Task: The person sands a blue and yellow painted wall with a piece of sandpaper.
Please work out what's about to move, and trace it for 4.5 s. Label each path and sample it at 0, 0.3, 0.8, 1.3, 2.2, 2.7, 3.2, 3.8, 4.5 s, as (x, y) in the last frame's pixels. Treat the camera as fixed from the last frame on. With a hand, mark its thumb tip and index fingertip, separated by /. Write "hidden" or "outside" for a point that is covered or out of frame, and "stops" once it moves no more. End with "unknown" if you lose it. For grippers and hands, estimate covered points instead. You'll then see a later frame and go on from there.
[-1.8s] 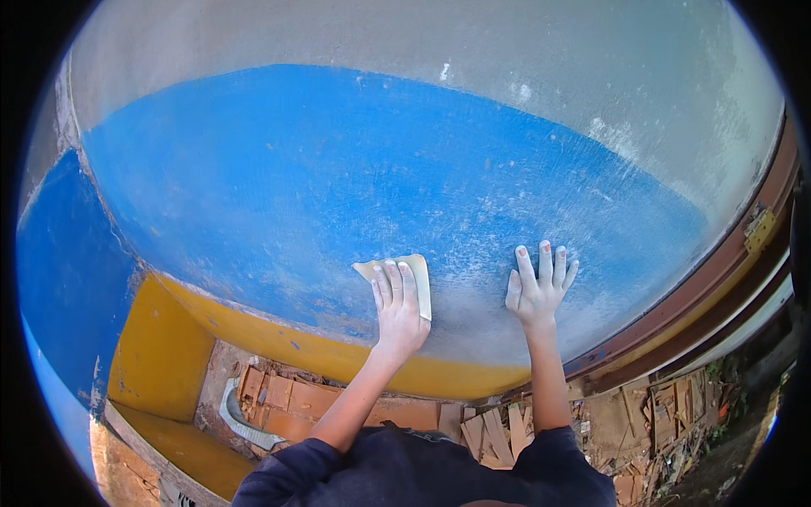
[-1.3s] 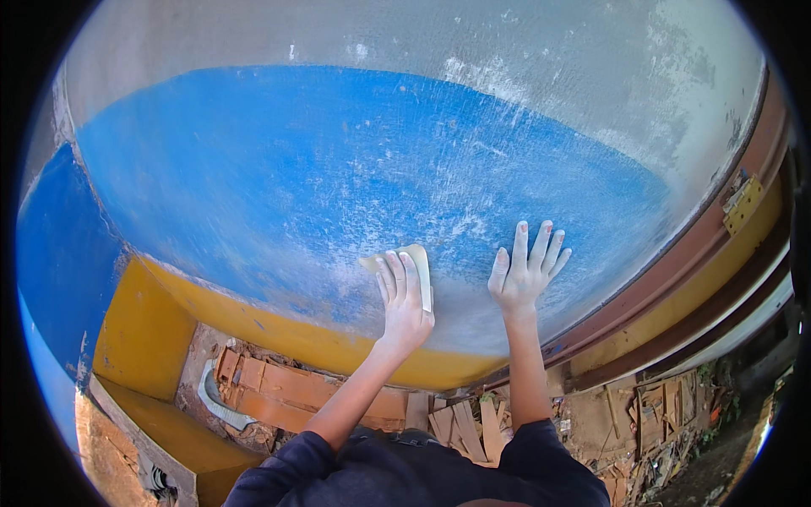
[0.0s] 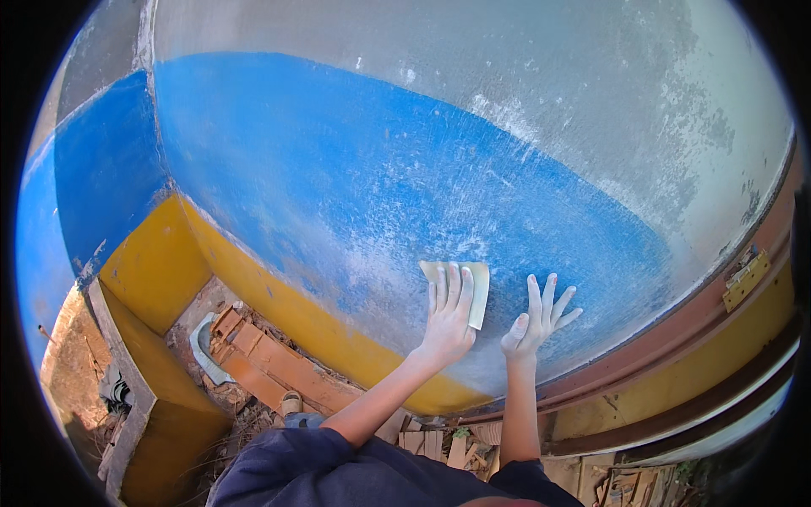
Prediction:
folded beige sandpaper: (459, 289) (376, 173) (291, 138) (277, 123) (347, 65) (400, 119) (416, 211) (405, 285) (254, 158)
left hand: (465, 299)/(461, 255) (404, 215)/(385, 168) (310, 162)/(296, 126) (293, 146)/(280, 112) (364, 110)/(357, 53) (438, 158)/(410, 108) (451, 234)/(419, 193) (414, 292)/(394, 261) (273, 181)/(256, 162)
right hand: (524, 313)/(533, 278) (498, 289)/(508, 257) (395, 244)/(401, 218) (359, 256)/(362, 234) (499, 285)/(527, 270) (528, 319)/(547, 304) (521, 316)/(539, 300) (457, 294)/(476, 267) (365, 241)/(373, 213)

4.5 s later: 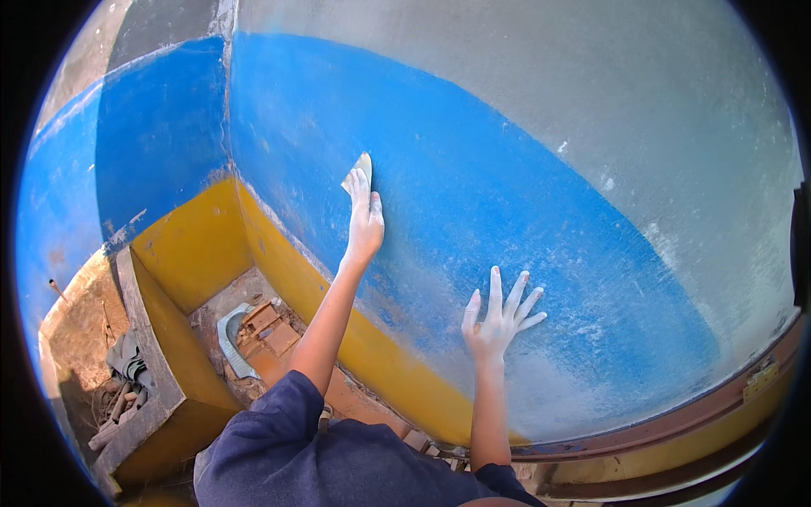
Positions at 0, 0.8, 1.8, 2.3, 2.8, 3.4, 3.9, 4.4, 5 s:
folded beige sandpaper: (360, 176) (397, 225) (581, 375) (634, 396) (650, 381) (651, 392) (683, 370) (607, 352) (554, 358)
left hand: (379, 207)/(361, 180) (408, 252)/(407, 215) (532, 342)/(572, 334) (544, 362)/(572, 337) (559, 380)/(580, 351) (561, 381)/(577, 350) (560, 366)/(573, 322) (490, 300)/(495, 253) (452, 294)/(462, 246)
right hand: (479, 297)/(494, 273) (414, 271)/(418, 242) (555, 360)/(582, 366) (609, 385)/(634, 392) (622, 377)/(653, 373) (637, 380)/(668, 374) (669, 364)/(701, 352) (576, 336)/(618, 329) (522, 342)/(557, 348)

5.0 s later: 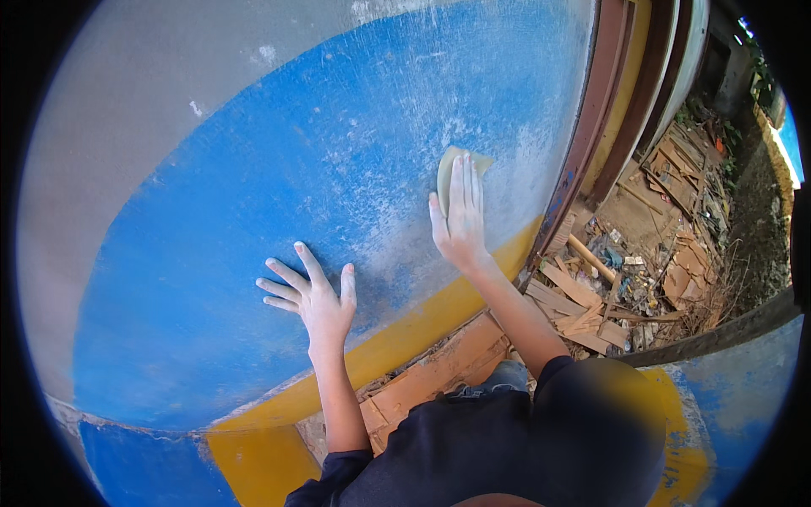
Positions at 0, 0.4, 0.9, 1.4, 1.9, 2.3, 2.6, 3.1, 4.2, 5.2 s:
folded beige sandpaper: (463, 176) (454, 214) (479, 190) (525, 162) (551, 158) (544, 128) (543, 159) (546, 142) (435, 42) (387, 8)
left hand: (346, 267)/(295, 242) (343, 269)/(296, 243) (353, 276)/(313, 245) (379, 272)/(347, 235) (447, 227)/(422, 185) (488, 203)/(458, 165) (498, 190)/(464, 157) (492, 191)/(462, 166) (312, 280)/(276, 264) (286, 299)/(253, 287)
right hand: (428, 206)/(452, 168) (441, 227)/(462, 201) (460, 201)/(475, 177) (506, 172)/(517, 153) (536, 165)/(543, 151) (527, 145)/(536, 118) (525, 169)/(536, 144) (525, 156)/(535, 126) (407, 90)/(393, 46) (364, 65)/(349, 13)

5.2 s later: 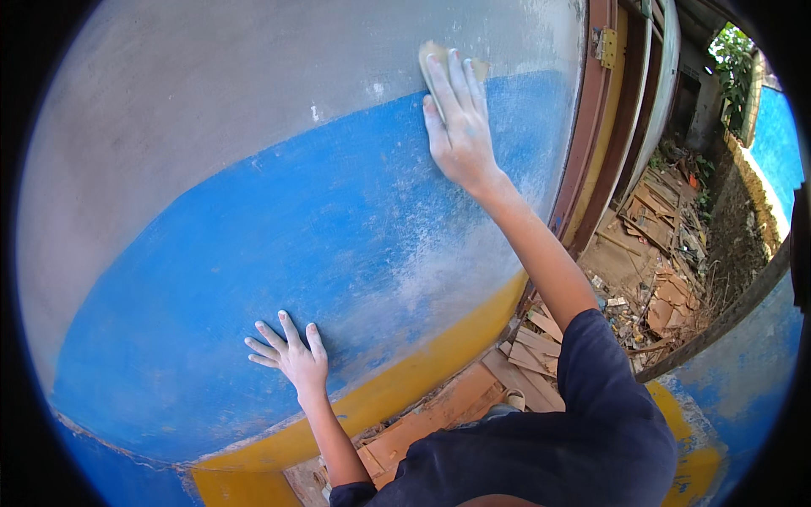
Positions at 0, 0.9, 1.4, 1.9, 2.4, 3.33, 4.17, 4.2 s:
folded beige sandpaper: (450, 79) (337, 169) (352, 149) (343, 48) (329, 105) (349, 65) (473, 93) (492, 49)
left hand: (308, 328)/(278, 311) (294, 275)/(248, 251) (310, 230)/(264, 204) (325, 264)/(290, 231) (327, 253)/(287, 224) (341, 254)/(306, 226) (366, 189)/(348, 145) (378, 165)/(365, 118)
right hand: (425, 119)/(423, 77) (343, 177)/(301, 146) (362, 166)/(324, 151) (342, 105)/(302, 78) (347, 142)/(302, 108) (351, 126)/(314, 76) (493, 66)/(494, 32) (503, 53)/(505, 20)

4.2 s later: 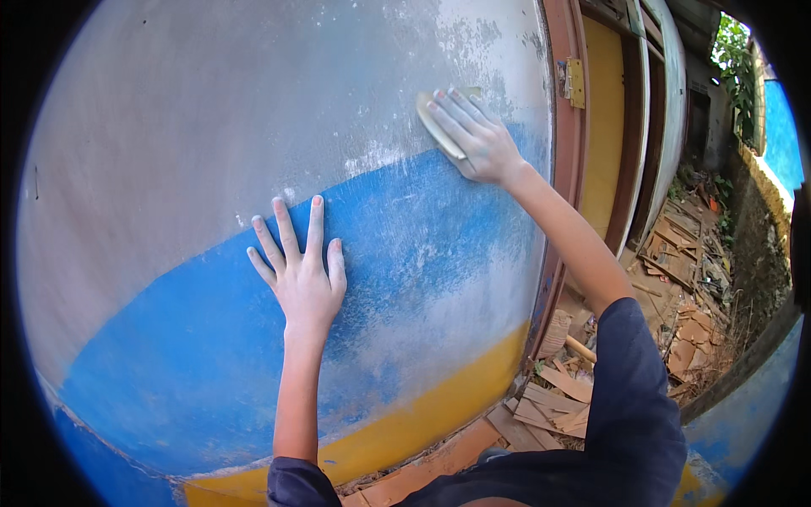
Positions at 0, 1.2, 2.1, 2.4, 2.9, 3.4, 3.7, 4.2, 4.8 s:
folded beige sandpaper: (447, 118) (482, 26) (489, 115) (499, 108) (481, 138) (464, 295) (472, 272) (482, 332) (452, 343)
left hand: (333, 249)/(317, 209) (364, 108)/(362, 65) (349, 196)/(332, 155) (378, 243)/(353, 211) (413, 290)/(386, 272) (416, 334)/(387, 324) (399, 355)/(371, 342) (333, 353)/(296, 335) (351, 365)/(325, 336)
right hand: (460, 121)/(457, 83) (473, 57)/(459, 26) (492, 139)/(476, 106) (497, 143)/(485, 111) (473, 182)/(473, 131) (455, 319)/(467, 281) (446, 295)/(474, 260) (474, 332)/(490, 324) (444, 344)/(454, 340)

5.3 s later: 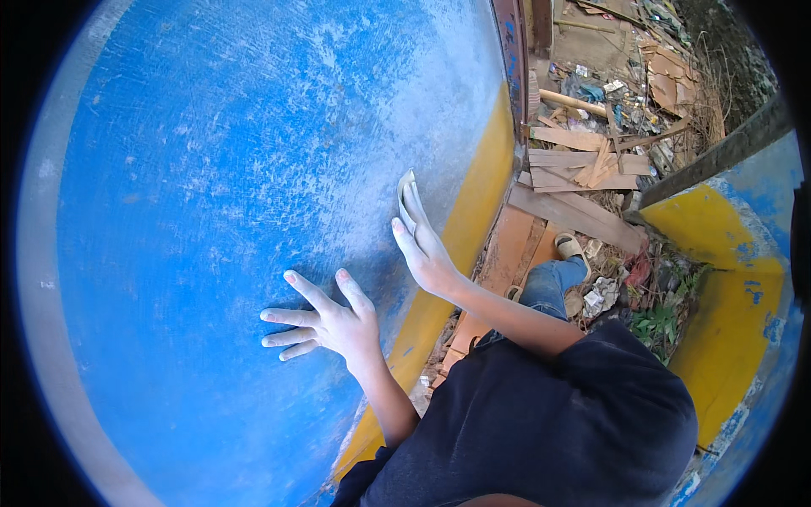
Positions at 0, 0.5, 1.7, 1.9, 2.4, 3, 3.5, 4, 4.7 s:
folded beige sandpaper: (409, 199) (415, 181) (483, 96) (467, 127) (495, 91) (495, 97) (494, 97) (496, 87) (493, 77)
left hand: (342, 273)/(286, 270) (341, 272)/(286, 268) (373, 232)/(301, 261) (399, 190)/(322, 214) (451, 90)/(377, 75) (444, 80)/(378, 72) stops
right hand: (403, 206)/(417, 167) (410, 193)/(421, 158) (480, 94)/(473, 93) (471, 113)/(465, 112) (488, 82)/(475, 85) (491, 89)/(480, 89) (493, 85)/(480, 84) (489, 76)/(482, 77) (486, 70)/(478, 67)

